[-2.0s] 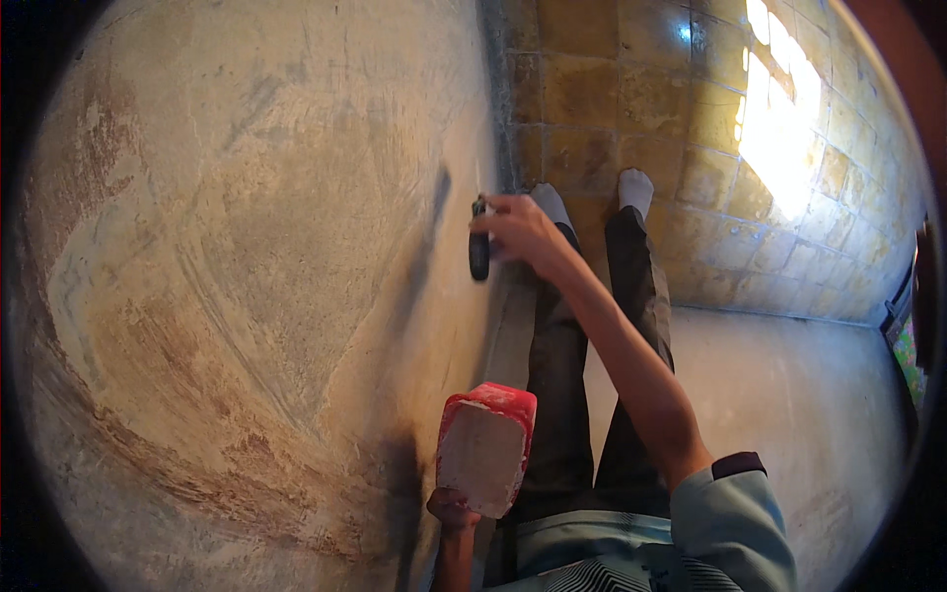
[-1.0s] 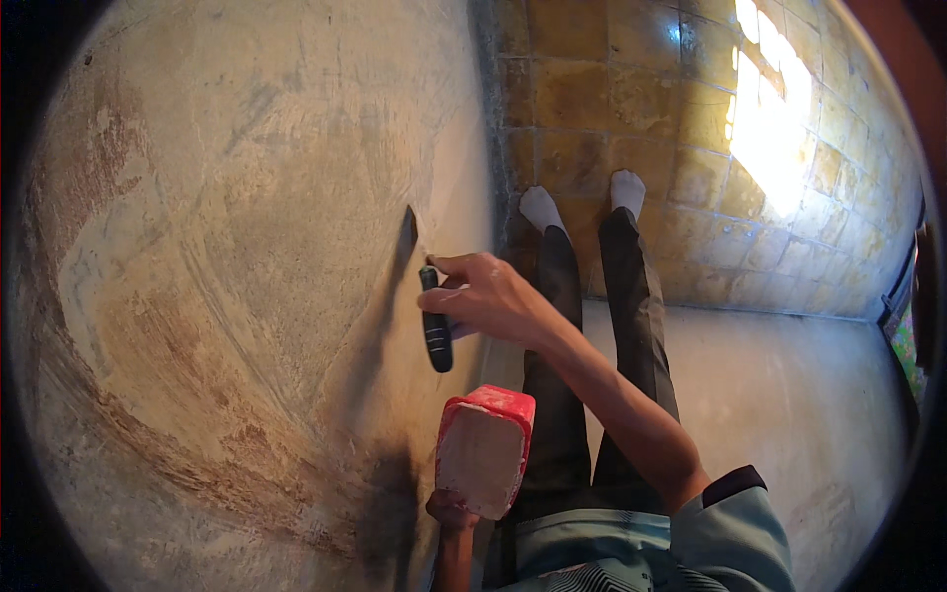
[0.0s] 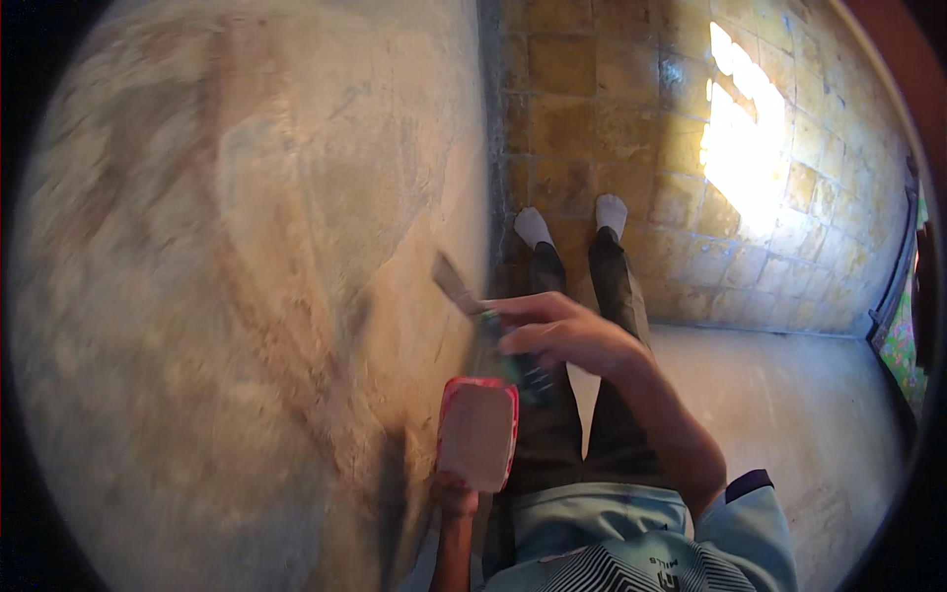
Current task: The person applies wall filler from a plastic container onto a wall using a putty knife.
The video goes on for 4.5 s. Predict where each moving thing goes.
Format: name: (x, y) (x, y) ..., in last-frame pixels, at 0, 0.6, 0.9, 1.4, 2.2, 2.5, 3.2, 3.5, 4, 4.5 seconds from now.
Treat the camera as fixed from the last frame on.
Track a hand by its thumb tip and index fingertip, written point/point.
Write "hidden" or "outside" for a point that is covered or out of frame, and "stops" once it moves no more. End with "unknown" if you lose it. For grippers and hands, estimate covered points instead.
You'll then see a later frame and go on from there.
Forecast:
red plastic filler container: (478, 434) (581, 448) (548, 535) (561, 495) (544, 387) (488, 406) (472, 465) (468, 465) (471, 456) (475, 450)
putty knife with dark green handle: (488, 321) (724, 555) hidden (783, 583) (722, 483) (663, 255) (453, 257) (447, 272) (465, 249) (472, 251)
left hand: (448, 477)/(447, 457) (511, 518)/(479, 421) (487, 580)/(436, 480) (598, 550)/(425, 430) (523, 442)/(456, 364) (459, 455)/(457, 426) (442, 515)/(444, 504) (454, 517)/(447, 517) (455, 499)/(446, 484) (447, 496)/(443, 482)
right hand: (512, 333)/(488, 316) (771, 560)/(760, 556) unknown

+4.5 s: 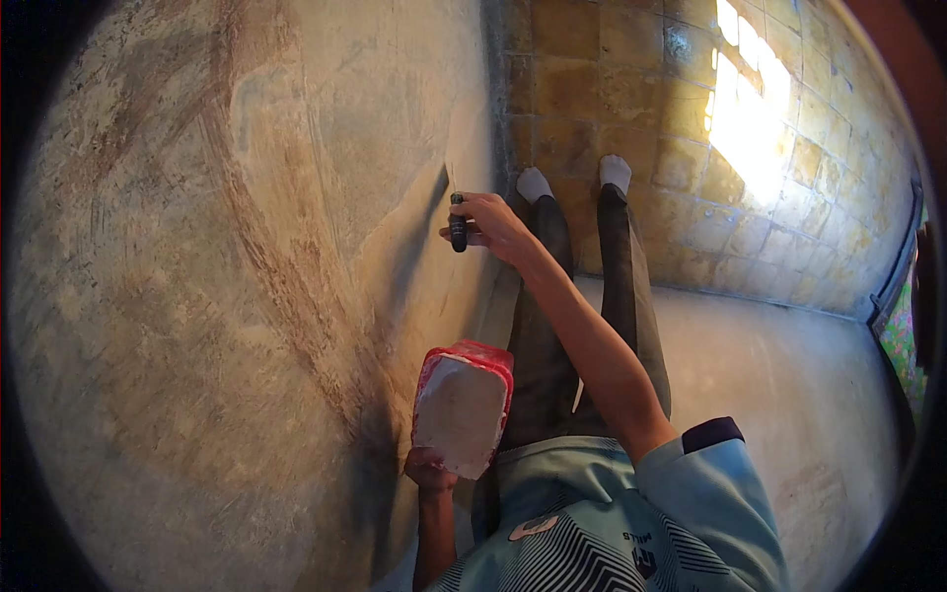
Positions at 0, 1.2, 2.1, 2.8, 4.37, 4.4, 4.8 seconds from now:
red plastic filler container: (463, 408) (455, 417) (462, 414) (460, 417) (483, 378) (483, 378) (512, 294)
putty knife with dark green handle: (456, 206) (414, 225) (440, 203) (428, 224) (476, 223) (479, 227) (621, 225)
left hand: (436, 456)/(432, 442) (394, 464)/(399, 441) (448, 468)/(437, 464) (448, 475)/(437, 466) (447, 427)/(445, 384) (448, 427)/(444, 384) (473, 348)/(466, 297)
right hand: (448, 211)/(446, 217) (414, 232)/(413, 240) (436, 210)/(433, 218) (427, 234)/(426, 238) (481, 211)/(484, 229) (486, 216)/(488, 234) (671, 248)/(623, 222)

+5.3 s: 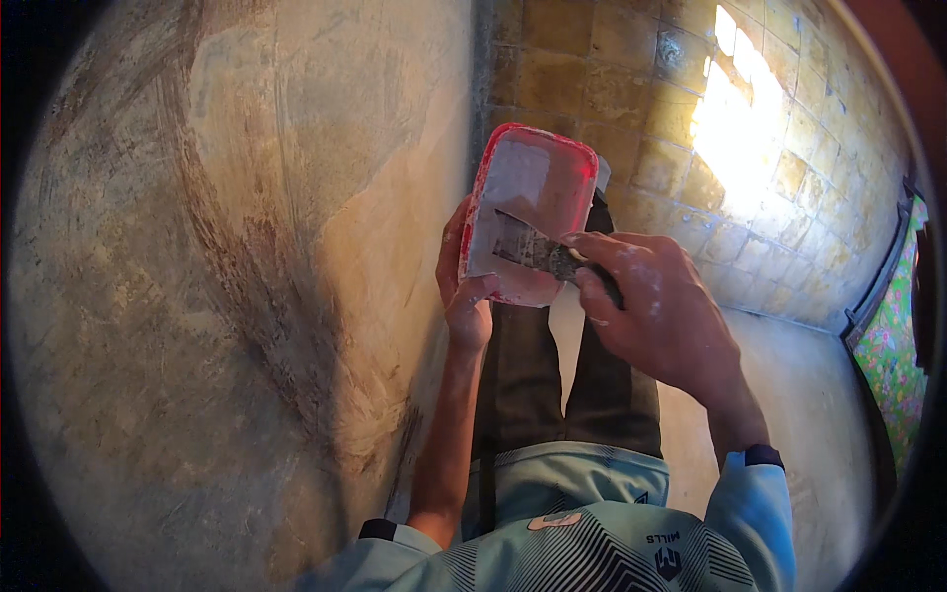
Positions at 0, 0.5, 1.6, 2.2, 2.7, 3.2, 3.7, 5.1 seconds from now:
red plastic filler container: (527, 213) (517, 219) (453, 315) (457, 335) (453, 337) (447, 337) stops
putty knife with dark green handle: (559, 259) (534, 253) (510, 161) (414, 134) (393, 133) (445, 152) (417, 142) (436, 128)
left hand: (487, 280)/(468, 204) (480, 283)/(459, 209) (425, 355)/(428, 332) (427, 376)/(424, 348) (421, 378)/(420, 350) (417, 379)/(413, 344) (418, 384)/(414, 349) (412, 386)/(411, 349)
right hand: (598, 278)/(582, 242) (573, 262)/(565, 239) (542, 181)/(532, 161) (413, 157)/(421, 154) (372, 180)/(382, 182) (446, 167)/(454, 164) (424, 177)/(422, 174) (428, 158)/(442, 143)

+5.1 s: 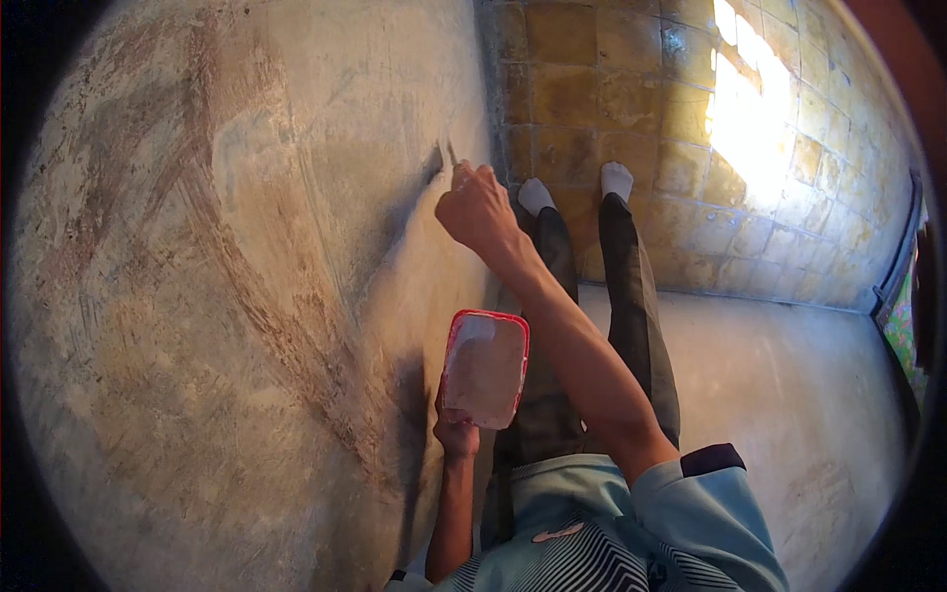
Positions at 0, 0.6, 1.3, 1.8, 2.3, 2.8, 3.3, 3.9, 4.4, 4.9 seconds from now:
red plastic filler container: (484, 369) (482, 371) (489, 333) (505, 231) (496, 310) (503, 354) (503, 354) (498, 361) (491, 361) (498, 351)
putty knife with dark green handle: (457, 169) (464, 187) (491, 252) (599, 271) (531, 190) (409, 217) (421, 197) (414, 192) (438, 175) (456, 256)
left hand: (457, 414)/(453, 378) (455, 416)/(450, 385) (460, 375)/(458, 344) (466, 281)/(468, 254) (473, 349)/(473, 330) (475, 386)/(477, 378) (470, 386)/(474, 374) (465, 396)/(470, 382) (459, 406)/(464, 390) (469, 361)/(472, 343)
right hand: (453, 201)/(465, 183) (454, 228)/(469, 200) (538, 288)/(518, 239) (671, 325)/(625, 291) (555, 203)/(547, 188) (396, 228)/(409, 236) (406, 215)/(418, 228) (406, 203)/(413, 221) (434, 181)/(438, 197) (476, 274)/(471, 267)

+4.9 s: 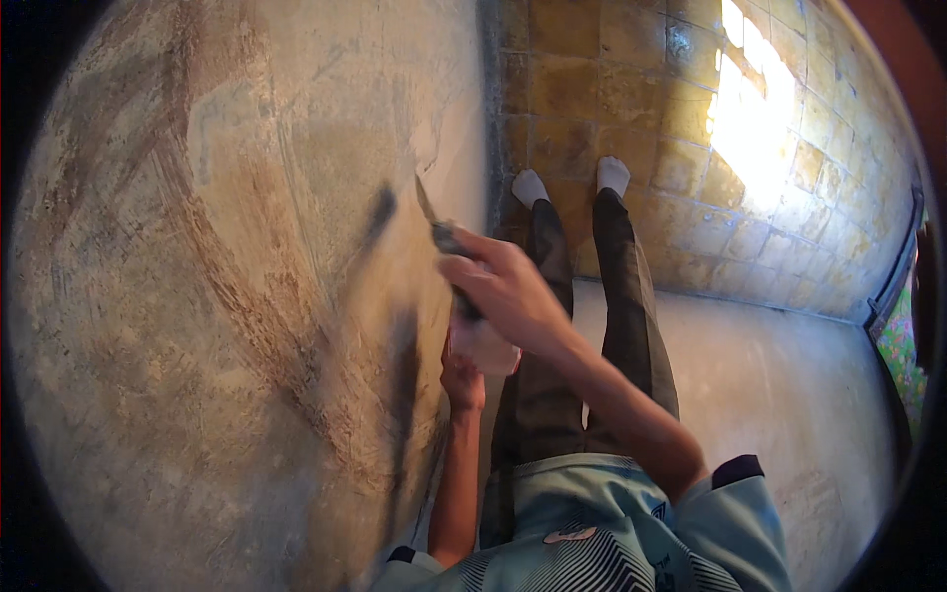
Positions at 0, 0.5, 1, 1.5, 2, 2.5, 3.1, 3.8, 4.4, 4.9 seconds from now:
red plastic filler container: (485, 340) (530, 202) (550, 197) (549, 210) (500, 263) (496, 321) (495, 318) (492, 321) (507, 321) (499, 322)
putty knife with dark green handle: (442, 237) (634, 201) (606, 167) (581, 141) (560, 121) (459, 172) (458, 168) (452, 166) (433, 218) (429, 187)
left hand: (455, 349)/(459, 331) (499, 251)/(479, 189) (524, 227)/(508, 171) (526, 221)/(515, 175) (468, 304)/(465, 271) (465, 357)/(465, 361) (465, 355)/(467, 345) (461, 355)/(464, 341) (467, 352)/(465, 329) (464, 352)/(468, 342)
right hand: (462, 256)/(458, 249) (687, 222)/(666, 188) (624, 235)/(617, 223) (581, 178)/(579, 164) (595, 126)/(572, 124) (463, 179)/(457, 197) (457, 175)/(454, 202) (448, 173)/(452, 203) (428, 226)/(434, 252) (432, 198)/(436, 221)

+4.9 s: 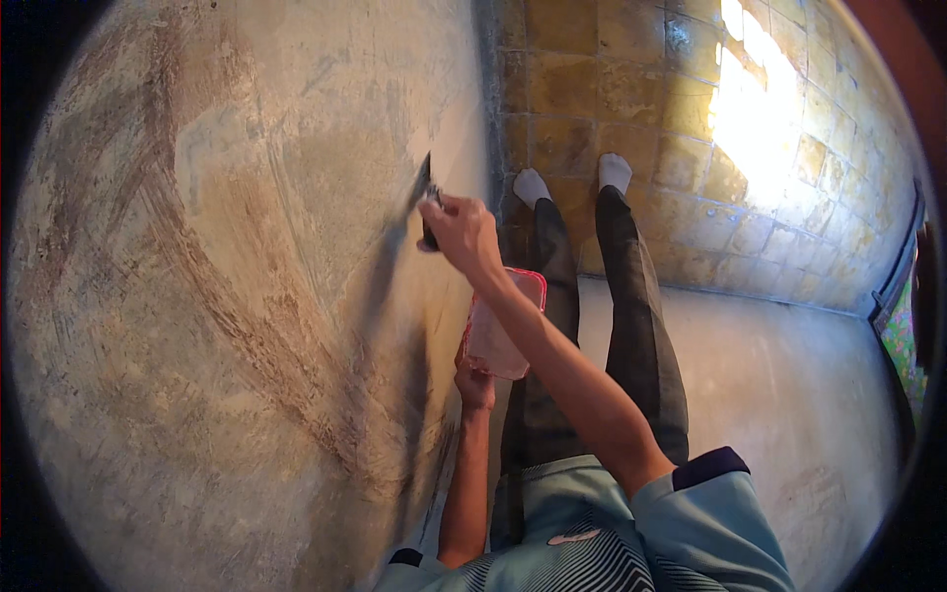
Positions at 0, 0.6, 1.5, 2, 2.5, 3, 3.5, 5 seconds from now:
red plastic filler container: (503, 326) (514, 225) (500, 279) (493, 318) (487, 328) (486, 334) (483, 338) (498, 343)
putty knife with dark green handle: (429, 194) (580, 248) (539, 151) (460, 177) (477, 247) (478, 158) (461, 162) (472, 210)
left hand: (469, 356)/(472, 346) (478, 263)/(473, 228) (468, 313)/(467, 285) (464, 351)/(464, 352) (463, 353)/(463, 357) (458, 370)/(457, 363) (454, 373)/(453, 374) (467, 369)/(466, 354)
right hand: (433, 205)/(437, 228) (633, 294)/(605, 262) (544, 154)/(537, 160) (461, 187)/(467, 198) (494, 256)/(484, 235) (474, 162)/(471, 154) (456, 169)/(454, 168) (459, 219)/(464, 217)

